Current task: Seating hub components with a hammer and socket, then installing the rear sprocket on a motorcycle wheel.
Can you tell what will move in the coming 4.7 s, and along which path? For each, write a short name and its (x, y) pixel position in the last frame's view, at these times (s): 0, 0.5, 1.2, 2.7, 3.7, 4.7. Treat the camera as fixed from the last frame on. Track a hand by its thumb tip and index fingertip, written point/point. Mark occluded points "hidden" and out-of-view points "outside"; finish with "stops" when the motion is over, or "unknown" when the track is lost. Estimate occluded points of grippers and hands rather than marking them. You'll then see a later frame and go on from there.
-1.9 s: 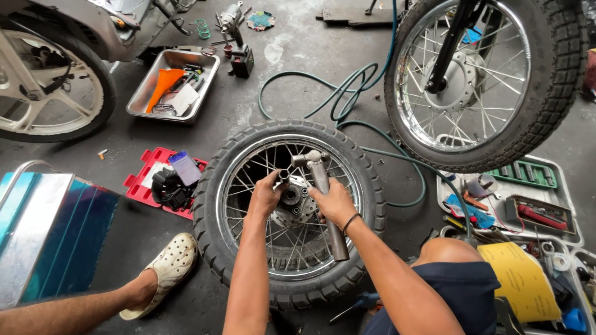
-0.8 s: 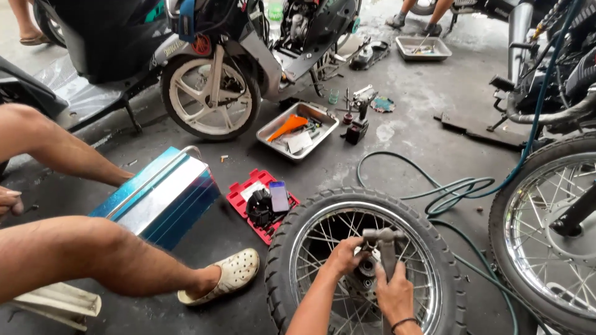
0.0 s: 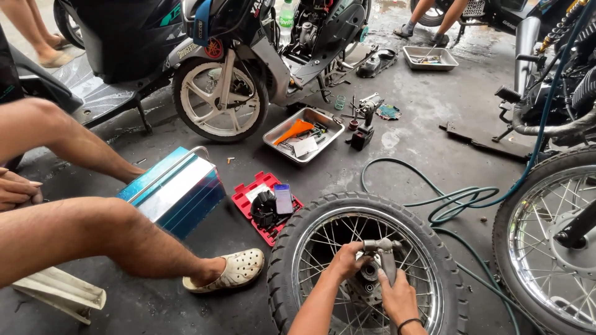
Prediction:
ball-peen hammer with pipe handle: (390, 270) (386, 270) (413, 263) (384, 259) (402, 263) (381, 265)
deep metal socket: (361, 254) (362, 254) (364, 236) (359, 244) (363, 238) (354, 245)
left hand: (369, 262)/(376, 245) (370, 263)/(374, 245) (365, 248)/(369, 236) (381, 251)/(384, 236) (364, 248)/(367, 233) (367, 251)/(367, 238)
right hand: (382, 272)/(386, 283) (379, 271)/(387, 272) (408, 252)/(409, 260) (377, 258)/(383, 260) (396, 256)/(397, 266) (375, 264)/(384, 268)

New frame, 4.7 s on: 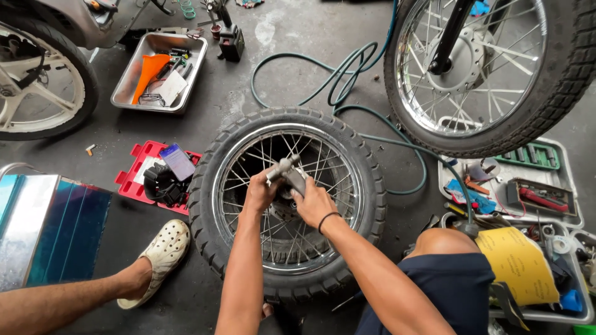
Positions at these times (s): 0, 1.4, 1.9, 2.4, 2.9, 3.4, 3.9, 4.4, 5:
ball-peen hammer with pipe handle: (302, 189) (309, 180) (302, 180) (358, 184) (400, 235) (393, 219) (375, 205) (328, 243) (341, 258)
deep metal socket: (273, 181) (280, 174) (279, 177) (284, 191) (281, 212) (283, 214) (287, 217) (290, 209) (295, 206)
left hand: (288, 180)/(283, 168) (288, 179)/(286, 164) (289, 178)/(288, 168) (296, 196)/(289, 184) (293, 215)/(287, 203) (293, 212)/(280, 206) (294, 214)/(284, 206) (296, 202)/(285, 199) (297, 202)/(285, 198)
right hand: (294, 193)/(306, 190) (299, 181)/(308, 185) (293, 184)/(301, 183) (348, 173)/(345, 184) (395, 236)/(376, 226) (381, 230)/(374, 218) (364, 209)/(361, 204) (324, 254)/(327, 247) (333, 270)/(338, 256)

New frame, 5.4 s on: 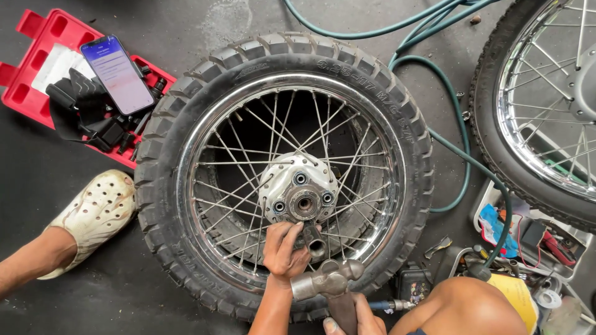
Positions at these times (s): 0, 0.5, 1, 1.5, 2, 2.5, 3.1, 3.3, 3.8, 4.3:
ball-peen hammer with pipe handle: (342, 307) (342, 302) (342, 288) (343, 288) (340, 289) (369, 285) (369, 286) (368, 290) (341, 295) (332, 283)
deep metal socket: (315, 242) (317, 244) (316, 241) (315, 240) (315, 242) (302, 244) (302, 239) (303, 238) (304, 238) (310, 235)
left hand: (318, 233)/(303, 224) (314, 236)/(305, 226) (316, 240)/(305, 226) (313, 239)/(302, 223) (312, 241)/(301, 228) (300, 245)/(292, 223) (308, 238)/(294, 222) (308, 234)/(294, 223) (313, 241)/(296, 222) (308, 234)/(299, 222)
right hand: (330, 321)/(336, 297) (329, 321)/(335, 286) (333, 306)/(342, 279) (330, 304)/(339, 272) (328, 303)/(333, 278) (355, 298)/(353, 290) (357, 297)/(350, 294) (356, 303)/(350, 297) (330, 312)/(338, 281) (322, 298)/(328, 265)

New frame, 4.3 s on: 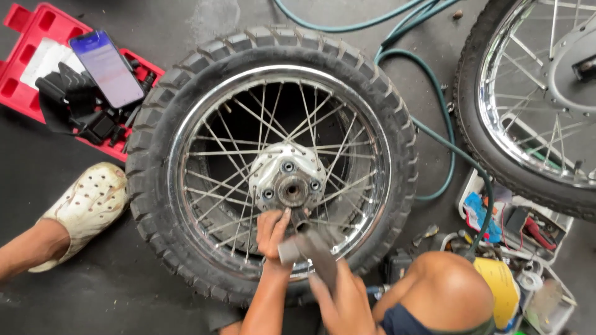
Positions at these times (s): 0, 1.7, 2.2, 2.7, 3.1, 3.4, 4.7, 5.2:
ball-peen hammer with pipe handle: (324, 268) (333, 288) (328, 265) (330, 293) (334, 294) (345, 302) (338, 307) (339, 318)
deep metal socket: (302, 223) (302, 227) (299, 223) (303, 222) (304, 223) (306, 228) (275, 177) (282, 157)
left hand: (299, 222)/(291, 211) (304, 216)/(291, 211) (308, 220)/(292, 211) (303, 225)/(292, 208) (303, 230)/(293, 210) (307, 223)/(293, 212) (262, 186)/(286, 155) (269, 166)/(291, 144)
right hand: (315, 283)/(319, 251) (322, 301)/(329, 274) (320, 279)/(325, 262) (322, 308)/(326, 282) (324, 310)/(327, 275) (323, 291)/(331, 264) (330, 324)/(334, 296) outside/(336, 307)

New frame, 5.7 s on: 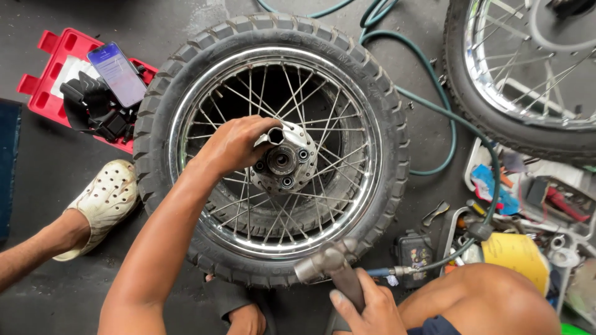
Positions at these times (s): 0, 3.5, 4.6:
ball-peen hammer with pipe handle: (346, 282) (346, 235) (392, 275)
deep metal socket: (275, 137) hidden (254, 159)
left hand: (263, 148)/(279, 125) (233, 190)/(218, 175) (261, 170)/(256, 149)
right hand: (337, 297)/(344, 274) (351, 244)/(337, 246) (388, 249)/(374, 237)

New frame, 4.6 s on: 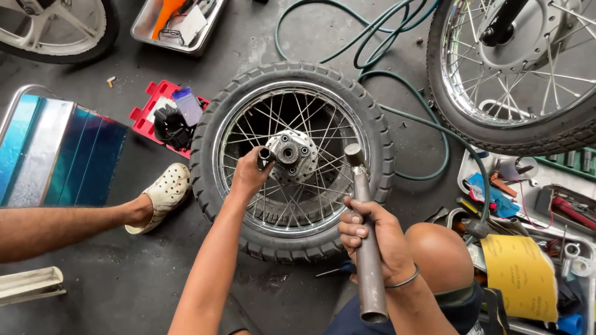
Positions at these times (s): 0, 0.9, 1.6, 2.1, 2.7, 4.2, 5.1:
ball-peen hammer with pipe handle: (364, 228) (307, 192) (291, 211) (292, 240) (319, 231) (317, 168) (518, 266)
deep metal socket: (265, 156) (268, 158) (267, 160) (256, 152) (302, 148) stops
left hand: (271, 166)/(267, 148) (276, 163)/(270, 149) (273, 175)/(270, 154) (270, 159)/(263, 142) (307, 157)/(305, 138) (308, 151)/(299, 118) (310, 154)/(307, 140)
right hand: (358, 205)/(348, 198) (286, 186)/(299, 190) (282, 211)/(289, 216) (285, 244)/(298, 247) (310, 235)/(320, 238) (307, 160)/(309, 174) (484, 269)/(492, 248)

